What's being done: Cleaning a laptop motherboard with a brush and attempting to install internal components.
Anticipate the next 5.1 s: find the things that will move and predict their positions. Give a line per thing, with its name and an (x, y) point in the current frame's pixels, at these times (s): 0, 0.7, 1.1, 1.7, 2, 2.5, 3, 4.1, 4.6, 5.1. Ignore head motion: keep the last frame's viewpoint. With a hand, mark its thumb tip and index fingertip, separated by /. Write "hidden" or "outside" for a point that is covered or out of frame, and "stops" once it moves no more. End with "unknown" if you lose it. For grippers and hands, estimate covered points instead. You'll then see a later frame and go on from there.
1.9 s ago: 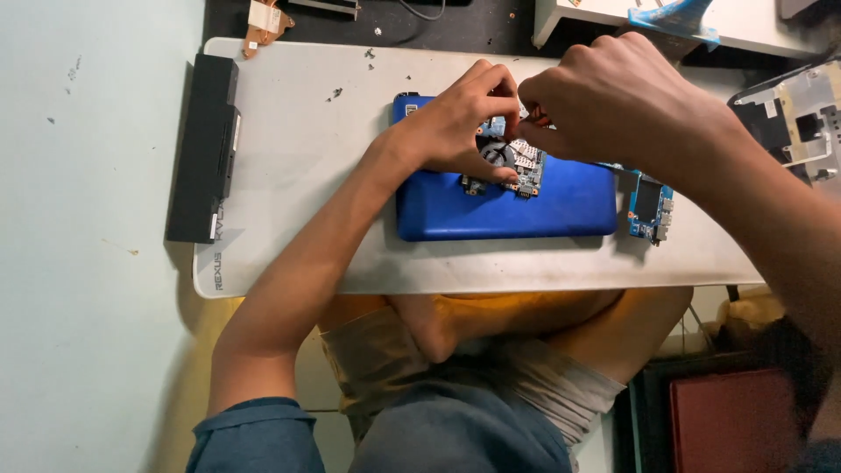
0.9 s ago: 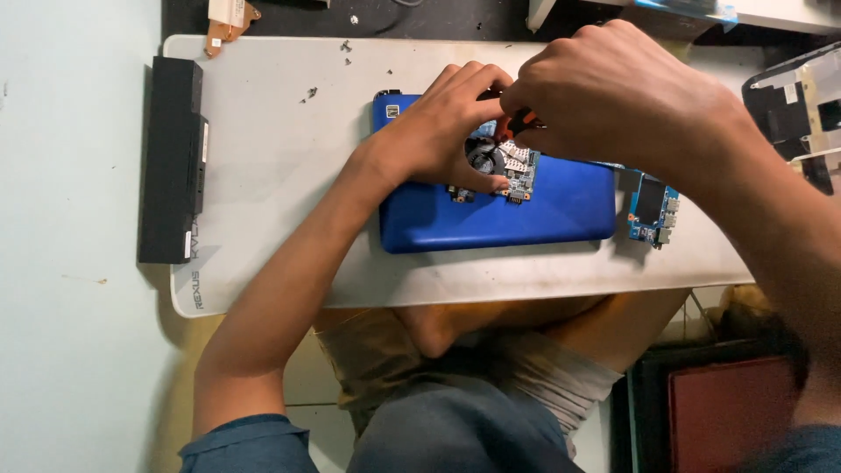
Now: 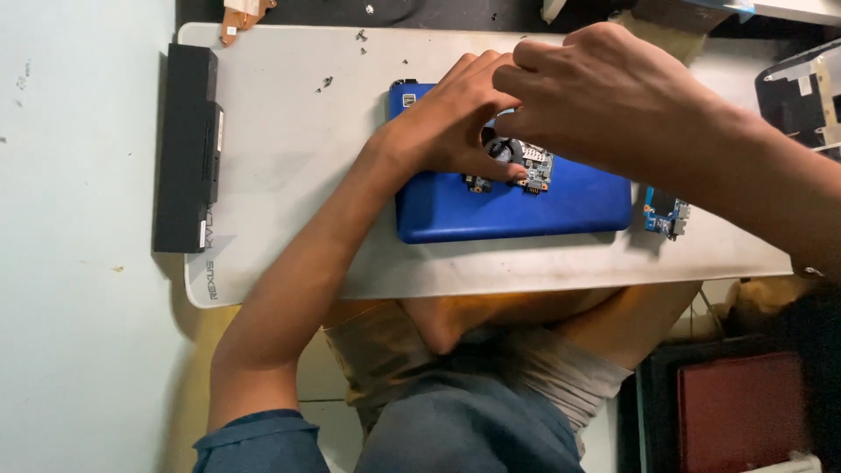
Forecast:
orange and black screwdriver: hidden (564, 110) (721, 48) (665, 87) (652, 97) (612, 104) (614, 94) (605, 99) stops
blue laptop motherboard with fan: (541, 160) (578, 144) (597, 134) (592, 128) (588, 128) (570, 129) (565, 127) (546, 132) stops
left hand: (520, 172)/(519, 126) (510, 139)/(517, 134) (512, 188)/(537, 139) (504, 172)/(525, 131) (495, 172)/(519, 128) (496, 146)/(510, 122) (528, 113)/(503, 108) (525, 112)/(495, 113) (525, 108)/(498, 111) (524, 105)/(497, 110)
right hand: (550, 105)/(557, 119) (574, 119)/(584, 101) (671, 14)/(710, 35) (662, 66)/(673, 66) (645, 79)/(654, 75) (581, 126)/(605, 74) (588, 102)/(607, 82) (582, 109)/(602, 86) stops

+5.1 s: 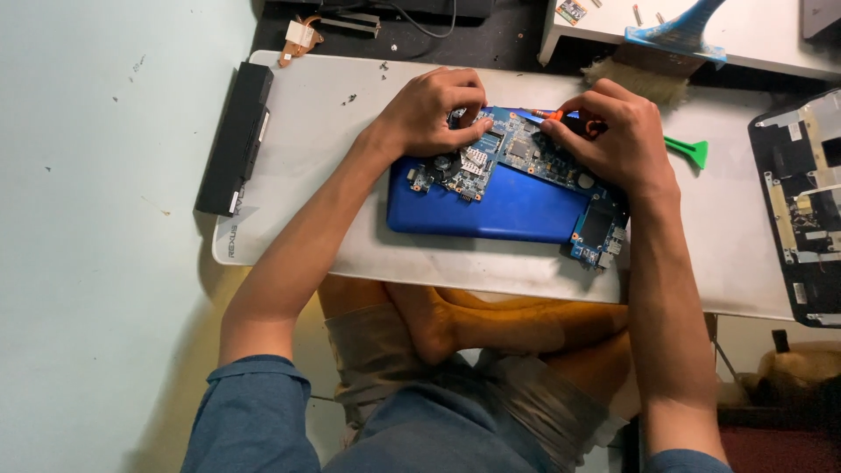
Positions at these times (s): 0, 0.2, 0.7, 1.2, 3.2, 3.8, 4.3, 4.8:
orange and black screwdriver: (570, 120) (573, 122) (586, 99) (609, 88) (612, 99) (636, 108) (673, 98) (663, 87)
blue laptop motherboard with fan: (520, 151) (521, 151) (516, 139) (525, 129) (508, 147) stops
right hand: (549, 128)/(567, 110) (549, 129)/(567, 112) (564, 100)/(580, 90) (585, 90)/(595, 78) (587, 93)/(596, 99) (610, 88)/(625, 108) (665, 99)/(664, 107) unknown

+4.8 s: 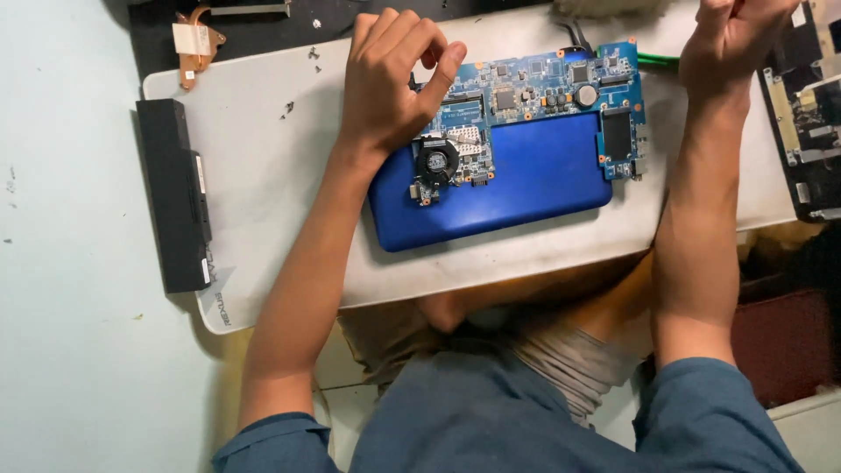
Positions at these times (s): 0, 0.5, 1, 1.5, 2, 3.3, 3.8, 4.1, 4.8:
orange and black screwdriver: outside outside outside outside (714, 75) outside outside outside outside
blue laptop motherboard with fan: (507, 102) (512, 80) (530, 72) (546, 92) (524, 91) (526, 88) (516, 77) stops
left hand: (461, 45)/(442, 66) (442, 168)/(445, 106) (451, 152)/(458, 99) (482, 111)/(463, 89) (496, 105)/(468, 69) (477, 62)/(455, 70) (442, 37)/(445, 46) (431, 30)/(439, 45) (439, 32)/(448, 51)

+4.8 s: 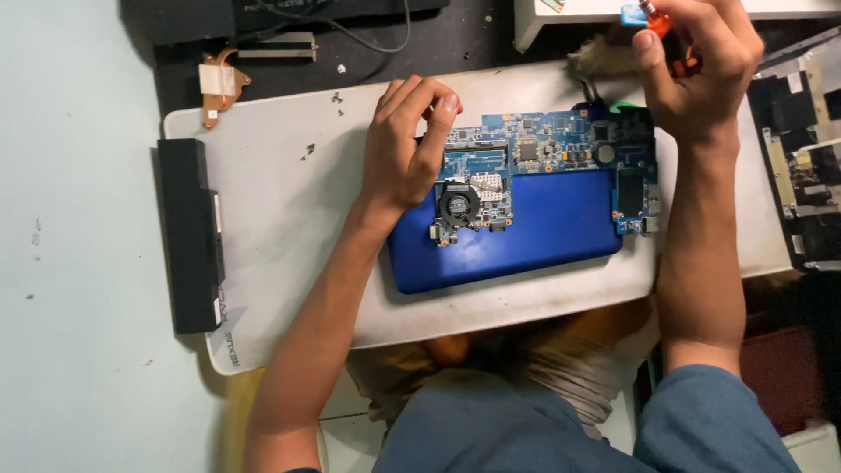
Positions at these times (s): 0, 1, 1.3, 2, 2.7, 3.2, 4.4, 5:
orange and black screwdriver: (668, 35) (682, 45) (682, 49) (685, 20) (620, 36) (675, 133) (641, 191) (636, 193)
blue laptop motherboard with fan: (530, 154) (539, 152) (540, 150) (549, 153) (518, 179) (506, 184) (493, 166) (491, 162)
small wireless card: hidden hidden hidden hidden hidden (624, 112) (591, 166) (588, 163)
left hand: (450, 103)/(458, 116) (467, 106)/(462, 118) (466, 105)/(462, 117) (531, 196)/(534, 173) (518, 157)/(494, 160) (576, 140)/(561, 120) (566, 152)/(576, 154) (563, 150)/(575, 152)
right hand: (641, 29)/(650, 3) (649, 26)/(669, 40) (648, 26)/(669, 42) (673, 25)/(669, 6) (606, 14)/(625, 18) (640, 122)/(651, 105) (604, 179)/(607, 167) (601, 179)/(605, 168)

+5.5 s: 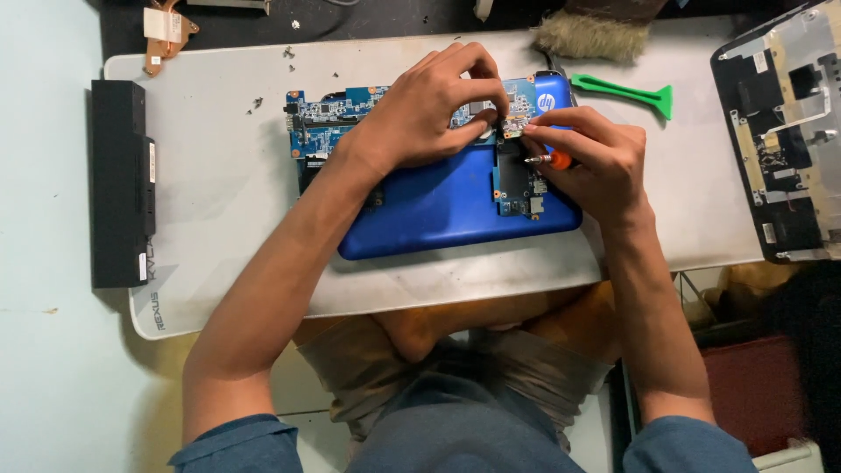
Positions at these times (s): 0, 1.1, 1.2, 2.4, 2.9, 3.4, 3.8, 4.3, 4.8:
orange and black screwdriver: (559, 159) (556, 159) (561, 149) (566, 139) (562, 148) (582, 131) outside (499, 5) (524, 13)
blue laptop motherboard with fan: (415, 125) (414, 124) (414, 123) (415, 121) (414, 121) (416, 111) (414, 104) (405, 106) (418, 114)
left hand: (485, 117)/(495, 118) (485, 116)/(495, 116) (489, 119)/(490, 116) (495, 133)/(491, 115) (495, 123)/(494, 110) (502, 153)/(503, 118) (510, 134)/(509, 116) (506, 119)/(503, 114) (452, 13)/outside
right hand: (530, 149)/(527, 132) (531, 146)/(529, 129) (529, 148)/(528, 127) (530, 142)/(527, 121) (539, 154)/(526, 131) (562, 150)/(543, 106) outside (495, 16)/outside (524, 20)/outside

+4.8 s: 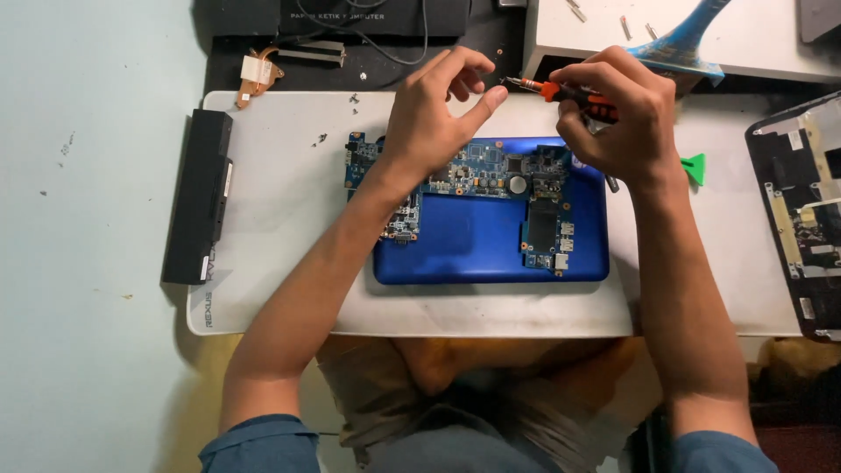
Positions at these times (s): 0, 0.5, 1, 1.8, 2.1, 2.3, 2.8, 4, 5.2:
left hand: (503, 95)/(493, 76) (504, 93)/(500, 84) (512, 102)/(517, 89) (507, 97)/(511, 93) (501, 94)/(504, 91) (496, 94)/(500, 92) (497, 100)/(506, 92) (484, 95)/(489, 86) (499, 96)/(497, 94)
right hand: (568, 101)/(560, 75) (559, 105)/(551, 79) (556, 108)/(547, 82) (559, 109)/(549, 84) (559, 108)/(549, 87) (560, 109)/(548, 86) (555, 113)/(543, 88) (562, 107)/(550, 86) (567, 109)/(554, 86)

